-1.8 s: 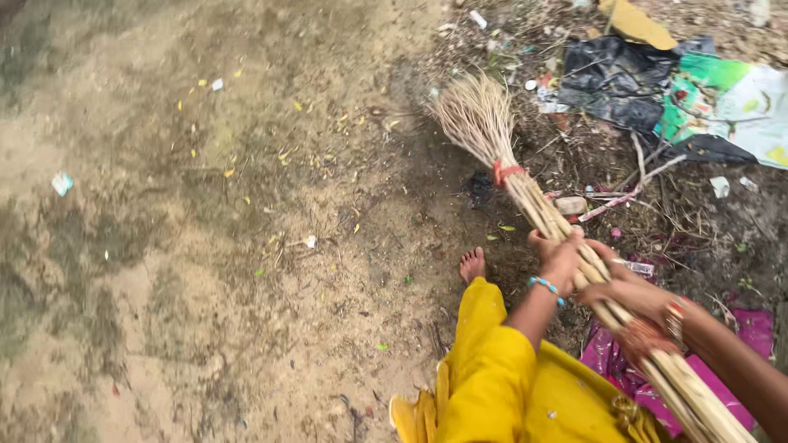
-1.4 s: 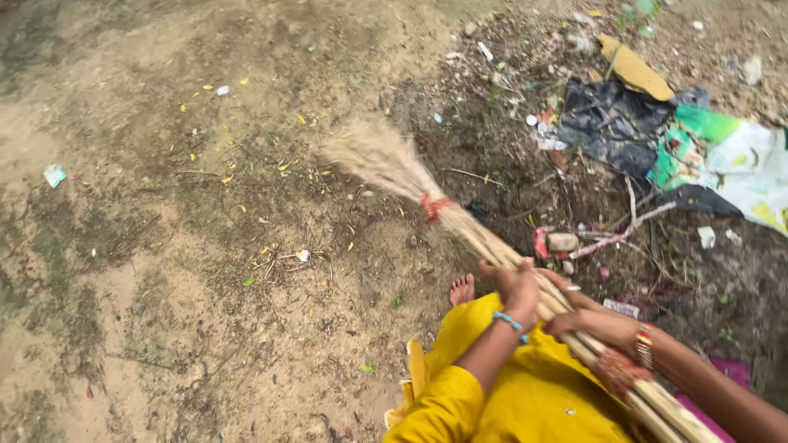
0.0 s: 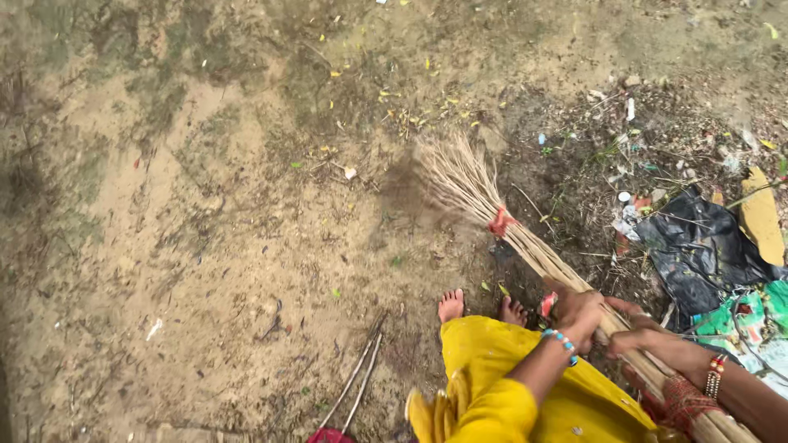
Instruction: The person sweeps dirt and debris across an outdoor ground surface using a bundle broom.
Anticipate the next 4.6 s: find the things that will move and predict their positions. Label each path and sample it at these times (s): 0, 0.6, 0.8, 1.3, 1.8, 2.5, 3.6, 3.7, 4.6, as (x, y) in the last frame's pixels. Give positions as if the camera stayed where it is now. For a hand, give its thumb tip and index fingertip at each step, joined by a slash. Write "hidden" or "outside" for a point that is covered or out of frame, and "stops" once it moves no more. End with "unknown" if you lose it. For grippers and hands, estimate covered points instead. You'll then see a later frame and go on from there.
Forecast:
bundle broom of sticks with red ties: (548, 268) (584, 279) (551, 287) (615, 252) (435, 288) (482, 223) (458, 201) (420, 202) (413, 187)
left hand: (596, 301)/(601, 305) (627, 318)/(639, 326) (617, 328)/(633, 336) (665, 295)/(652, 289) (481, 299)/(488, 292) (525, 251)/(487, 235) (494, 237)/(474, 229) (473, 232)/(453, 225) (455, 210)/(422, 201)
right hand: (608, 347)/(605, 314) (642, 364)/(635, 323) (645, 393)/(631, 345) (686, 358)/(688, 315) (505, 342)/(498, 329) (527, 272)/(525, 254) (486, 247)/(487, 253) (456, 245)/(459, 255) (454, 233)/(452, 231)

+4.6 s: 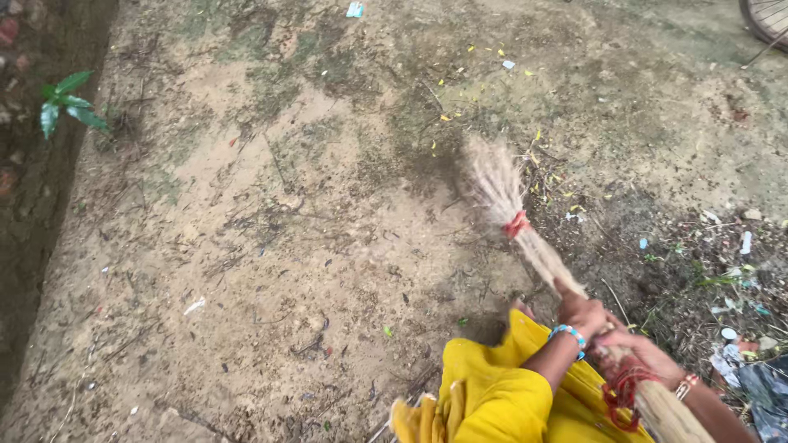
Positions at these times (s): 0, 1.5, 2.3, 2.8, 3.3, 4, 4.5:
bundle broom of sticks with red ties: (550, 268) (409, 205) (492, 213) (362, 180) (467, 197) (373, 139) (475, 132)
left hand: (592, 306)/(547, 282) (439, 223)/(423, 211) (507, 257)/(510, 234) (386, 199)/(382, 187) (474, 241)/(479, 218) (396, 158)/(404, 161) (463, 171)/(465, 158)
right hand: (599, 335)/(593, 332) (442, 247)/(444, 253) (485, 266)/(478, 269) (368, 212)/(370, 221) (451, 242)/(447, 241) (381, 161)/(380, 165) (459, 174)/(457, 174)

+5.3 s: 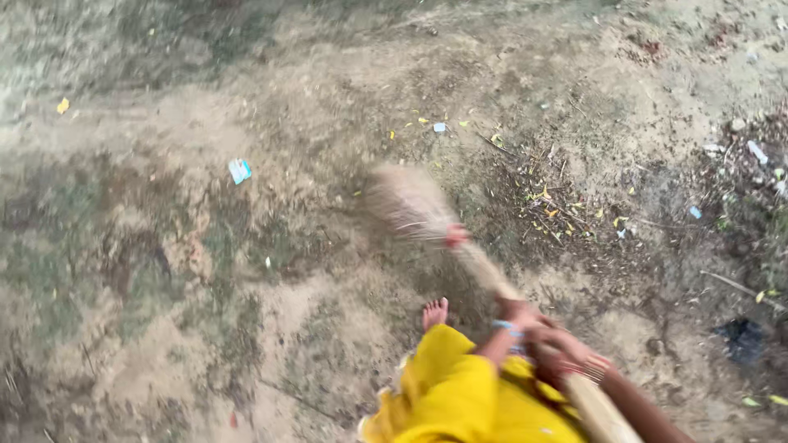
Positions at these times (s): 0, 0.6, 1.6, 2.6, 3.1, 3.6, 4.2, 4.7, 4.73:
bundle broom of sticks with red ties: (495, 283) (475, 237) (499, 237) (475, 204) (487, 149) (385, 151) (458, 121) (364, 118) (368, 117)
left hand: (516, 324)/(474, 302) (513, 274)/(474, 250) (530, 274)/(496, 246) (477, 234)/(453, 220) (492, 181)/(471, 161) (412, 174)/(398, 168) (466, 154)/(462, 149) (382, 138)/(365, 131) (386, 142)/(371, 134)
right hand: (527, 333)/(521, 334) (513, 305)/(509, 288) (528, 311)/(525, 301) (500, 250)/(498, 245) (504, 220)/(509, 213) (401, 175)/(403, 172) (447, 162)/(449, 167) (366, 134)/(381, 139) (370, 135)/(383, 140)

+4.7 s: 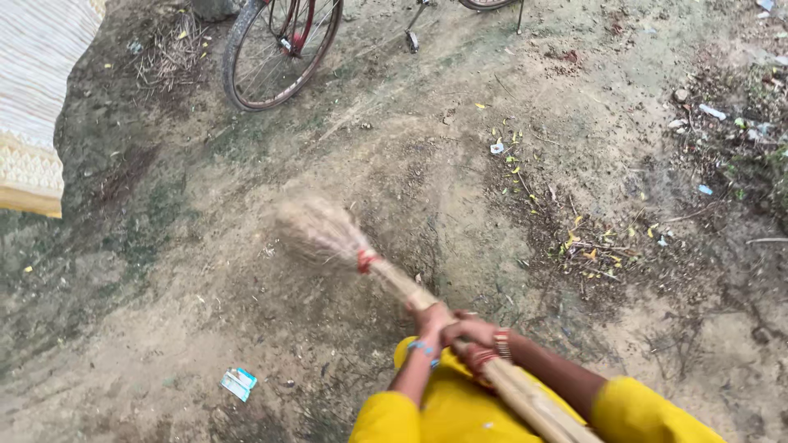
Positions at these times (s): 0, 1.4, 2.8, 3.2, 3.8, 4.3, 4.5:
bundle broom of sticks with red ties: (412, 297) (493, 186) (542, 128) (521, 167) (410, 266) (485, 162) (477, 207)
left hand: (446, 311)/(413, 303) (524, 209)/(500, 206) (542, 155)/(538, 137) (510, 202)/(518, 177) (381, 282)/(408, 274) (452, 190)/(469, 180) (432, 234)/(455, 228)
right hand: (450, 338)/(453, 322) (521, 228)/(513, 238) (511, 146)/(536, 160) (463, 160)/(489, 185) (347, 226)/(353, 248) (429, 133)/(438, 164) (406, 160)/(418, 192)

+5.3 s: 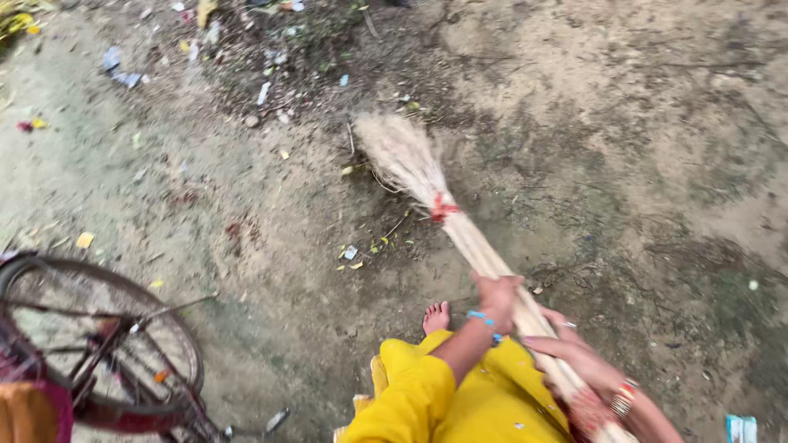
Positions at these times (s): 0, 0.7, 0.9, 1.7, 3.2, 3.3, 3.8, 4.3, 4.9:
bundle broom of sticks with red ties: (484, 261) (494, 242) (522, 216) (517, 206) (572, 113) (549, 122) (491, 117) (499, 111) (499, 86)
left hand: (520, 280)/(493, 274) (517, 248)/(513, 250) (544, 233)/(525, 230) (534, 212)/(529, 216) (594, 131)/(575, 139) (571, 134)/(559, 143) (521, 144)/(514, 150) (517, 120)/(523, 122) (521, 103)/(511, 110)
right hand: (525, 338)/(529, 310) (531, 304)/(535, 271) (581, 297)/(575, 255) (578, 262)/(558, 224) (593, 158)/(605, 145) (575, 162)/(585, 154) (551, 171)/(543, 140) (524, 154)/(526, 132) (543, 140)/(547, 104)

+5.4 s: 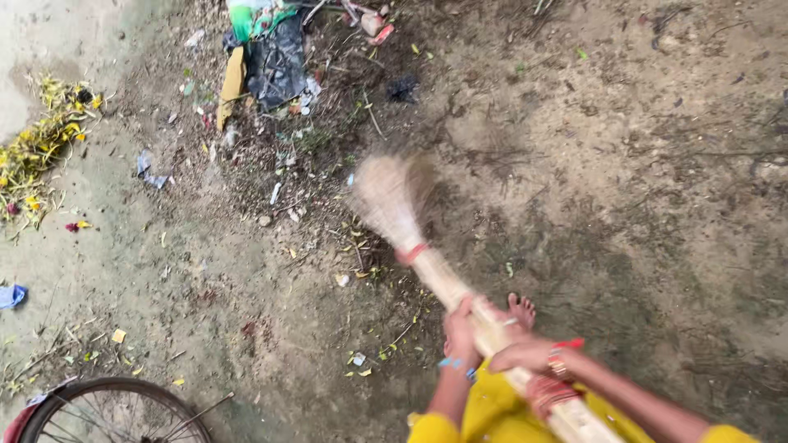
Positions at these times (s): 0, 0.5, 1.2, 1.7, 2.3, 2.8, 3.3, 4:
bundle broom of sticks with red ties: (456, 299) (487, 261) (503, 165) (472, 159) (435, 173) (452, 97) (426, 174) (516, 207)
left hand: (468, 295)/(477, 295) (501, 265)/(495, 268) (528, 173)/(528, 176) (506, 173)/(507, 181) (457, 176)/(455, 179) (475, 107)/(467, 116) (441, 178)/(442, 183) (523, 184)/(517, 211)
right hand: (494, 362)/(491, 309) (552, 334)/(530, 277) (543, 211)/(541, 188) (548, 214)/(532, 179) (487, 207)/(477, 173) (503, 142)/(484, 97) (494, 172)/(462, 155) (617, 133)/(553, 154)

